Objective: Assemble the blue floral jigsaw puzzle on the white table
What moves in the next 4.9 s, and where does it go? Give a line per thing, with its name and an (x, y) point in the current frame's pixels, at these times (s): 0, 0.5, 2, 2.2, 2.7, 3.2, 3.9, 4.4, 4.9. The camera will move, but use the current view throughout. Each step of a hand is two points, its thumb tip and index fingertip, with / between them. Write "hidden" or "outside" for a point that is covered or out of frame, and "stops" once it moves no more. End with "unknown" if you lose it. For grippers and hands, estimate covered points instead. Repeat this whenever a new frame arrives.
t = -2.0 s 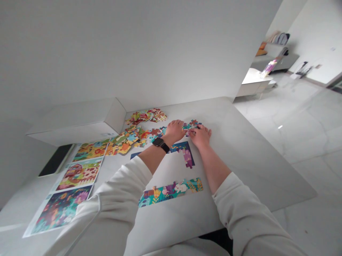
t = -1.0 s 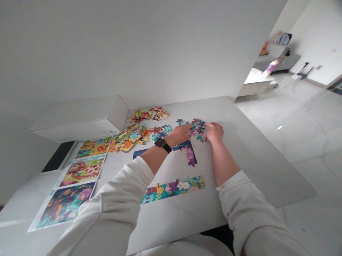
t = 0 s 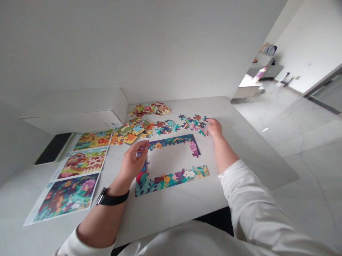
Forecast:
purple edge puzzle piece: hidden hidden hidden hidden (195, 120) (193, 117) (198, 144) (197, 148) (200, 156)
left hand: (147, 148)/(148, 143) (148, 150)/(150, 144) (149, 150)/(150, 152) (149, 150)/(143, 162) (148, 150)/(148, 159) (150, 150)/(150, 159) (182, 174)/(185, 168) (199, 177)/(201, 171) (196, 177)/(198, 171)
right hand: (210, 126)/(205, 121) (210, 126)/(205, 121) (205, 125)/(202, 120) (199, 123)/(195, 118) (194, 121)/(191, 116) (191, 122)/(190, 118) (198, 146)/(199, 142) (198, 152)/(196, 146) (199, 161)/(199, 156)

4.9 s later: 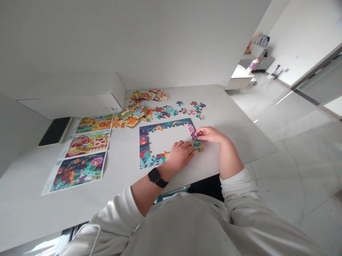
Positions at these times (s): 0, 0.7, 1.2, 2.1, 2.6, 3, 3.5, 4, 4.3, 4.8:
left hand: (193, 154)/(194, 150) (193, 154)/(198, 147) (195, 153)/(198, 147) (198, 156)/(198, 146) (199, 156)/(198, 145) (198, 157)/(198, 145) (163, 137)/(160, 127) (152, 142)/(150, 132) (150, 142)/(150, 133) (140, 136)/(141, 135)
right hand: (196, 140)/(195, 137) (197, 140)/(194, 137) (197, 140)/(196, 137) (197, 137)/(196, 134) (196, 135)/(197, 134) (194, 136)/(193, 131) (185, 136)/(183, 127) (180, 139)/(180, 129) (178, 140)/(179, 130) (191, 103)/(193, 97)

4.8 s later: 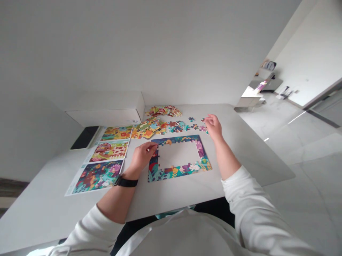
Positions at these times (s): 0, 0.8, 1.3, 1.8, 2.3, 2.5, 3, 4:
pink flower puzzle piece: (203, 128) (203, 128) (204, 128) (204, 130) (204, 132) (205, 133) (205, 132) (185, 140)
left hand: (156, 147)/(156, 147) (153, 144)/(146, 153) (155, 145)/(148, 154) (155, 145)/(148, 154) (156, 145)/(150, 155) (157, 146)/(152, 155) (156, 146)/(150, 156) (182, 140)/(178, 142)
right hand: (205, 120)/(206, 115) (213, 129)/(211, 128) (204, 130)/(202, 126) (203, 132)/(202, 126) (204, 135)/(203, 130) (204, 135)/(203, 132) (204, 135)/(202, 127) (187, 139)/(189, 131)

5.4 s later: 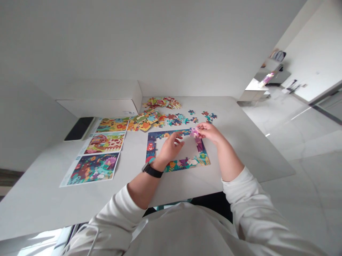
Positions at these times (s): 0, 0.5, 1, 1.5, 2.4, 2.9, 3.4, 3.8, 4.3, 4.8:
teal and pink puzzle piece: (212, 128) (212, 128) (212, 128) (212, 128) (212, 128) (212, 128) (211, 128) (210, 129) (188, 130) (184, 134)
left hand: (182, 143)/(182, 134) (186, 148)/(191, 141) (188, 150)/(191, 141) (188, 150)/(191, 142) (189, 151)/(192, 142) (189, 151)/(192, 141) (169, 128)/(168, 129) (165, 128)/(164, 129) (173, 131)/(171, 132) (180, 136)/(177, 138)
right hand: (194, 130)/(196, 129) (193, 135)/(193, 135) (193, 136)/(194, 135) (196, 138)/(196, 136) (192, 138)/(190, 138) (190, 139)/(185, 138) (214, 126)/(216, 124) (209, 129)/(212, 129) (187, 131)/(190, 130) (184, 135)/(186, 132)

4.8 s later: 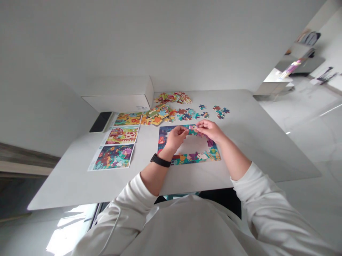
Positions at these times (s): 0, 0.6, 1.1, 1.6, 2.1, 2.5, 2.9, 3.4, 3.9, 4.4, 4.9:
teal and pink puzzle piece: (194, 129) (196, 130) (197, 131) (204, 137) (204, 139) stops
left hand: (190, 130)/(187, 132) (191, 131)/(188, 134) (194, 132)/(190, 135) (198, 146)/(202, 142) (200, 151)/(205, 147) (200, 151)/(205, 147) (200, 151)/(204, 147) (199, 150)/(203, 143) (199, 151)/(203, 143) (197, 139)/(200, 134) (161, 122)/(159, 129)
right hand: (194, 129)/(196, 127) (198, 126)/(198, 127) (199, 131)/(199, 130) (202, 137)/(205, 136) (203, 138)/(204, 137) (203, 138)/(204, 137) (202, 138)/(205, 136) (206, 139)/(208, 137) (206, 140)/(208, 138) (206, 132)/(208, 133) (213, 122)/(212, 123)

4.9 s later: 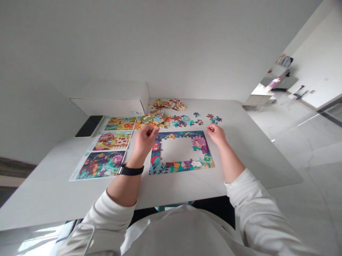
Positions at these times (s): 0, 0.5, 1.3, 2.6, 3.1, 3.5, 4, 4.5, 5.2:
dark blue and orange puzzle piece: (199, 122) (200, 122) (184, 131) (177, 141) (189, 131) (184, 141) (181, 141) stops
left hand: (157, 128)/(154, 135) (161, 132)/(159, 143) (170, 134)/(170, 137) (176, 138)/(172, 144) (169, 132)/(170, 135) (174, 140)/(174, 138) (178, 148)/(180, 146) (179, 151)/(181, 145) (178, 152)/(181, 146)
right hand: (207, 130)/(206, 130) (200, 125)/(201, 122) (189, 138)/(186, 128) (181, 146)/(180, 139) (193, 137)/(192, 131) (188, 144)/(183, 141) (184, 144)/(181, 142) stops

